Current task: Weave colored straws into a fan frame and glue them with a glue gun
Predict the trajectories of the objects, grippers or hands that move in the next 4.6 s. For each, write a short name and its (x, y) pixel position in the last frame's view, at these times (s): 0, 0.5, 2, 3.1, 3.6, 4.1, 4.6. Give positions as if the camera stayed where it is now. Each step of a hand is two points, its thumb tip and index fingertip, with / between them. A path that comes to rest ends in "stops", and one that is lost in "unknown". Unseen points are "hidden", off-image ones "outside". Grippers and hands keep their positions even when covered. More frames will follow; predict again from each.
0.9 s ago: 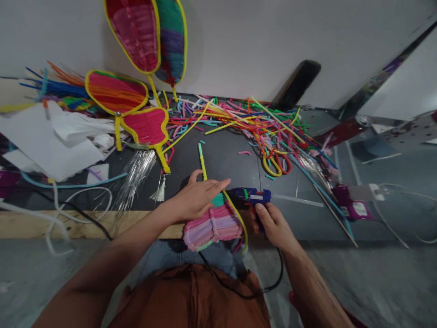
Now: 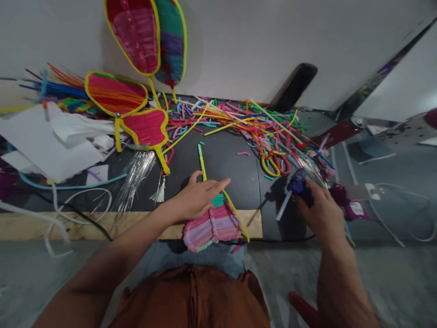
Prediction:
right hand: (296, 195)/(301, 181) (236, 202)/(230, 196) (229, 208)/(223, 205) (229, 209)/(225, 204) (234, 207)/(227, 201) (233, 211)/(229, 202) (233, 213)/(228, 202)

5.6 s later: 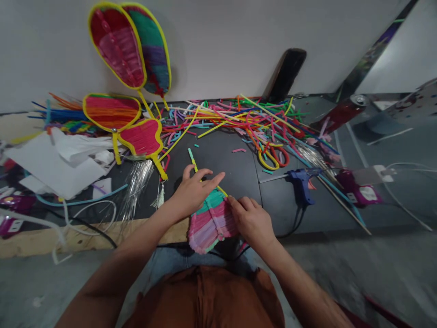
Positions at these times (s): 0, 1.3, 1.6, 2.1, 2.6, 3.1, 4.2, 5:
blue hot glue gun: (300, 183) (300, 183) (300, 183) (300, 183) (300, 183) (300, 183) (300, 183) (317, 179)
left hand: (201, 189)/(223, 175) (213, 197)/(225, 175) (215, 196)/(228, 177) (224, 188)/(234, 185) (215, 197)/(228, 187) (202, 195)/(215, 184) (216, 197)/(225, 189) (212, 197)/(222, 190)
right hand: (234, 207)/(228, 197) (235, 208)/(230, 200) (235, 208)/(231, 202) (237, 205)/(231, 199) (229, 205)/(223, 199) (229, 215)/(221, 207) (238, 204)/(234, 196) (306, 186)/(301, 179)

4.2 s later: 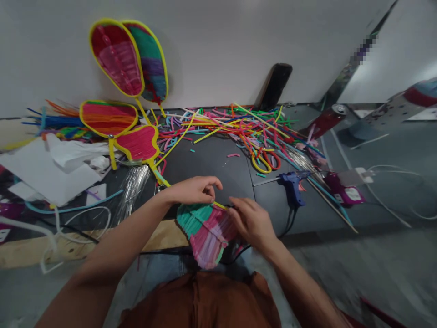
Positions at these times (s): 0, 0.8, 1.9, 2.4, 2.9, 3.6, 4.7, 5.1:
blue hot glue gun: (292, 185) (306, 182) (241, 198) (241, 198) (267, 186) (285, 186) stops
left hand: (212, 201)/(221, 192) (209, 201)/(218, 194) (210, 203)/(218, 194) (210, 203)/(218, 193) (209, 203)/(218, 193) (210, 203)/(217, 190) (197, 210)/(214, 185) (196, 210)/(214, 185)
right hand: (234, 207)/(230, 199) (297, 188)/(292, 182) (246, 198)/(242, 202) (246, 199)/(245, 205) (265, 191)/(262, 193) (215, 210)/(214, 210) (220, 211)/(220, 216) (221, 212)/(219, 219)

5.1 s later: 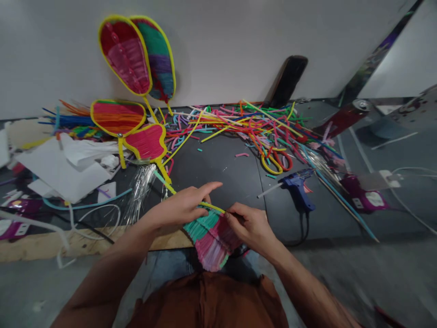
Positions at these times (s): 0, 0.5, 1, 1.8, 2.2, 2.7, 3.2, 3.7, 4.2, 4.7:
left hand: (203, 211)/(222, 186) (204, 216)/(217, 196) (206, 209)/(215, 191) (208, 219)/(213, 221) (206, 218)/(210, 218) (206, 211)/(210, 209) (189, 193)/(184, 189) (211, 223)/(213, 204) (216, 224)/(219, 199) (216, 224)/(219, 201)
right hand: (229, 214)/(227, 221) (226, 216)/(223, 220) (225, 219)/(221, 223) (224, 220)/(219, 224) (229, 222)/(222, 222) (229, 215)/(221, 213) (233, 208)/(228, 206) (228, 204)/(222, 204) (227, 204)/(221, 202) (233, 205)/(226, 200)

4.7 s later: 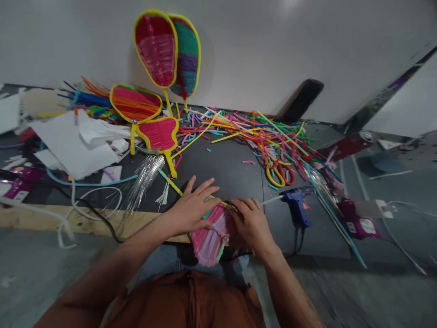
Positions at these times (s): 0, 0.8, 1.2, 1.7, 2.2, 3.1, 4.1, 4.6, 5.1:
blue hot glue gun: (296, 203) (296, 203) (296, 203) (296, 203) (296, 203) (296, 203) (296, 199) (306, 195) (311, 207)
left hand: (214, 224)/(221, 202) (214, 223)/(219, 199) (166, 218)/(170, 207) (203, 264)/(206, 250) (210, 209)/(221, 186) (214, 200)/(227, 182) (213, 200)/(231, 185) (206, 203)/(229, 182) (208, 206)/(229, 185)
right hand: (233, 208)/(227, 202) (236, 210)/(225, 205) (235, 211)/(225, 207) (236, 210)/(227, 206) (237, 210)/(227, 206) (235, 210)/(226, 206) (291, 205)/(293, 195) (302, 200)/(313, 190) (303, 211)/(295, 208)

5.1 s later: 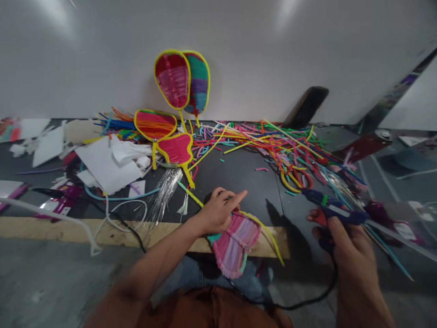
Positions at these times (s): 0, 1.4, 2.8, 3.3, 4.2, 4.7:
blue hot glue gun: (336, 211) hidden (261, 231) (262, 232) (264, 232) (267, 234)

